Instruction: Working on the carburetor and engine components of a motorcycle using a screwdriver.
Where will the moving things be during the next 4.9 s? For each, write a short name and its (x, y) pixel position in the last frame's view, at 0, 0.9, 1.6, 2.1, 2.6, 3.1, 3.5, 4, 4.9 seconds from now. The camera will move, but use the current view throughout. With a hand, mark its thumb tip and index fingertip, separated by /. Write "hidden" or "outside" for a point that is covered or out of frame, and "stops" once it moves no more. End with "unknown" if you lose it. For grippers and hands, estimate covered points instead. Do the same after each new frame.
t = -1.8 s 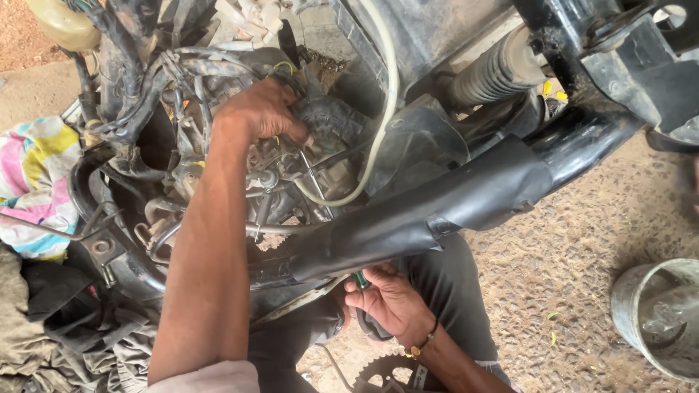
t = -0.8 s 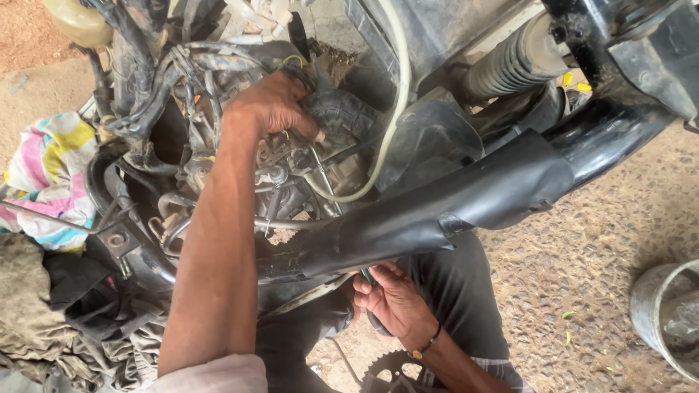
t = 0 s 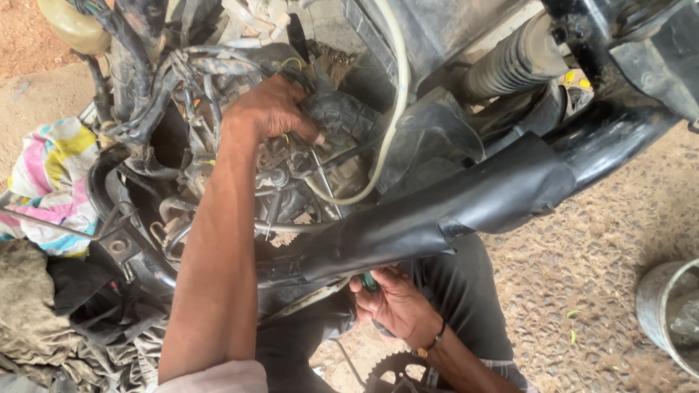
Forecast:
green-handled screwdriver: (337, 210) (339, 210) (341, 209) (412, 298) (427, 283) (335, 207) (352, 196) (351, 201) (354, 195)
right hand: (375, 268)/(358, 268) (374, 268)/(375, 261) (361, 267)/(374, 255) (433, 329)/(426, 311) (452, 318)/(443, 294) (380, 271)/(370, 279) (394, 267)/(383, 266) (395, 261)/(383, 269) (395, 259)/(382, 271)

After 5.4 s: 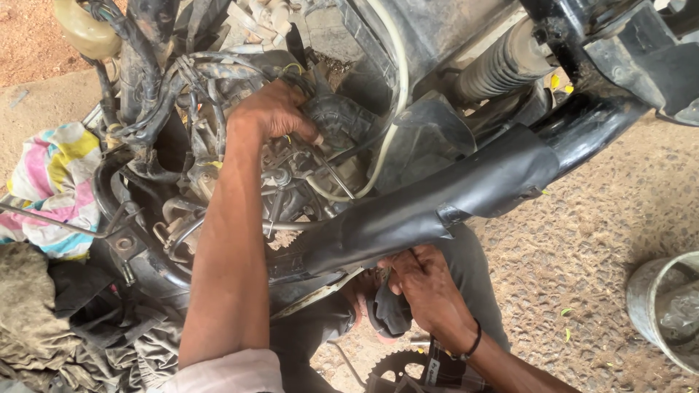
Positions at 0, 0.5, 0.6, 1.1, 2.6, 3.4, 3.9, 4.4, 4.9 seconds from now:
right hand: (395, 250)/(381, 269) (397, 255)/(387, 251) (402, 257)/(394, 243) (386, 254)/(387, 268) (379, 250)/(372, 251) (381, 237)/(379, 240) (386, 268)/(382, 266) (400, 256)/(395, 255) (399, 252)/(394, 238)

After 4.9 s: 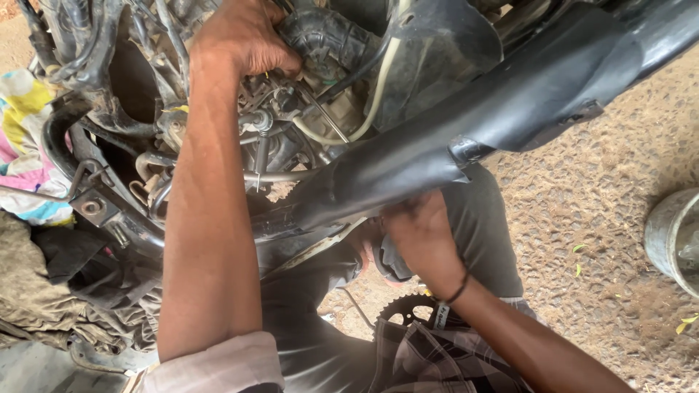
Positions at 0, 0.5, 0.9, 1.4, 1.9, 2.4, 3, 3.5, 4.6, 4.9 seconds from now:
right hand: (399, 209)/(392, 194) (387, 210)/(384, 207) (413, 197)/(412, 194) (410, 216)/(409, 199) (411, 212)/(408, 201) (406, 211)/(403, 203) (414, 209)/(414, 205) (405, 203)/(403, 210) (410, 205)/(411, 195) (404, 224)/(394, 202)

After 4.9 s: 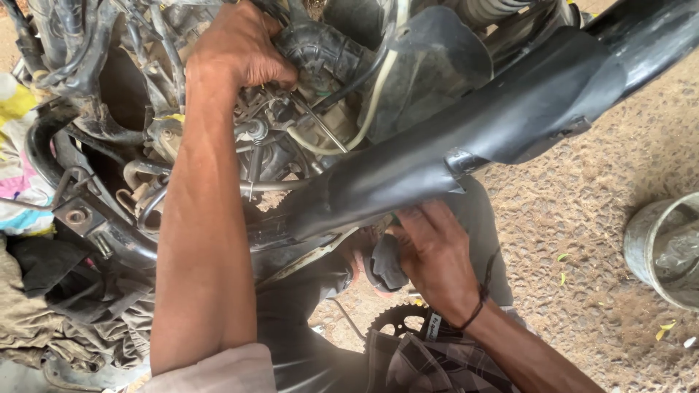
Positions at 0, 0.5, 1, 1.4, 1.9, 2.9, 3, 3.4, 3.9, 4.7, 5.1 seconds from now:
left hand: (291, 84)/(274, 32) (289, 83)/(277, 46) (291, 84)/(278, 48) (289, 84)/(275, 45) (292, 82)/(279, 46) (291, 83)/(279, 45) (290, 81)/(278, 43) (288, 80)/(275, 37) (290, 82)/(268, 50) stops
right hand: (399, 230)/(390, 208) (393, 219)/(390, 205) (380, 226)/(377, 219) (382, 218)/(387, 204) (389, 212)/(371, 215) (396, 209)/(390, 211) (394, 213)/(392, 215) (387, 215)/(383, 219) (384, 214)/(382, 215) (392, 208)/(387, 206) (394, 209)/(386, 206)

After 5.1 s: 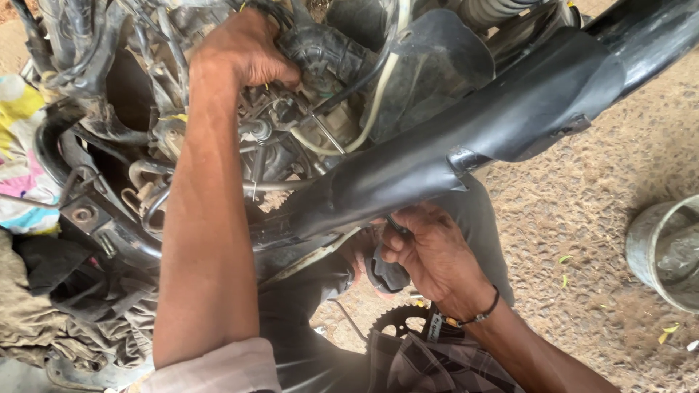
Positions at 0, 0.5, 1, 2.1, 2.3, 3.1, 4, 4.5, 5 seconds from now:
left hand: (293, 88)/(274, 62) (294, 88)/(275, 63) (294, 89)/(276, 62) (295, 90)/(276, 65) (294, 91)/(275, 66) (293, 89)/(283, 51) (291, 89)/(280, 64) stops
right hand: (398, 213)/(390, 210) (397, 210)/(391, 207) (393, 213)/(388, 210) (391, 223)/(390, 210) (397, 222)/(393, 213) (396, 228)/(387, 208) (379, 240)/(387, 220) (400, 218)/(394, 204) (407, 238)/(416, 215)

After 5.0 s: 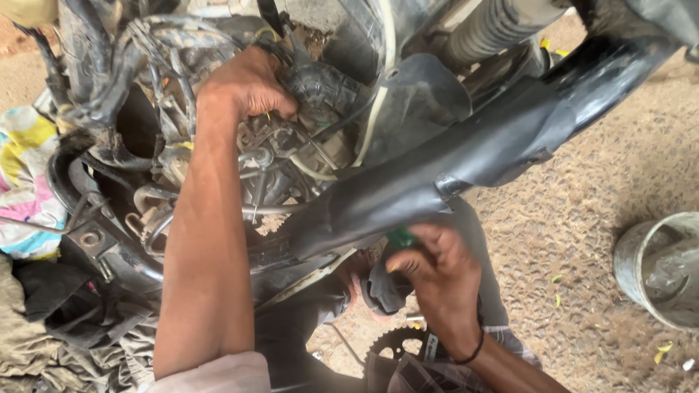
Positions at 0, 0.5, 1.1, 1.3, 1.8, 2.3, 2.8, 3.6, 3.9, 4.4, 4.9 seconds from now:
right hand: (397, 252)/(406, 230) (396, 249)/(407, 232) (392, 254)/(391, 239) (405, 236)/(411, 218) (395, 251)/(386, 233) (396, 244)/(394, 243) (399, 231)/(396, 240) (399, 232)/(398, 233) (403, 227)/(398, 229) (384, 245)/(381, 236) (388, 234)/(380, 203)

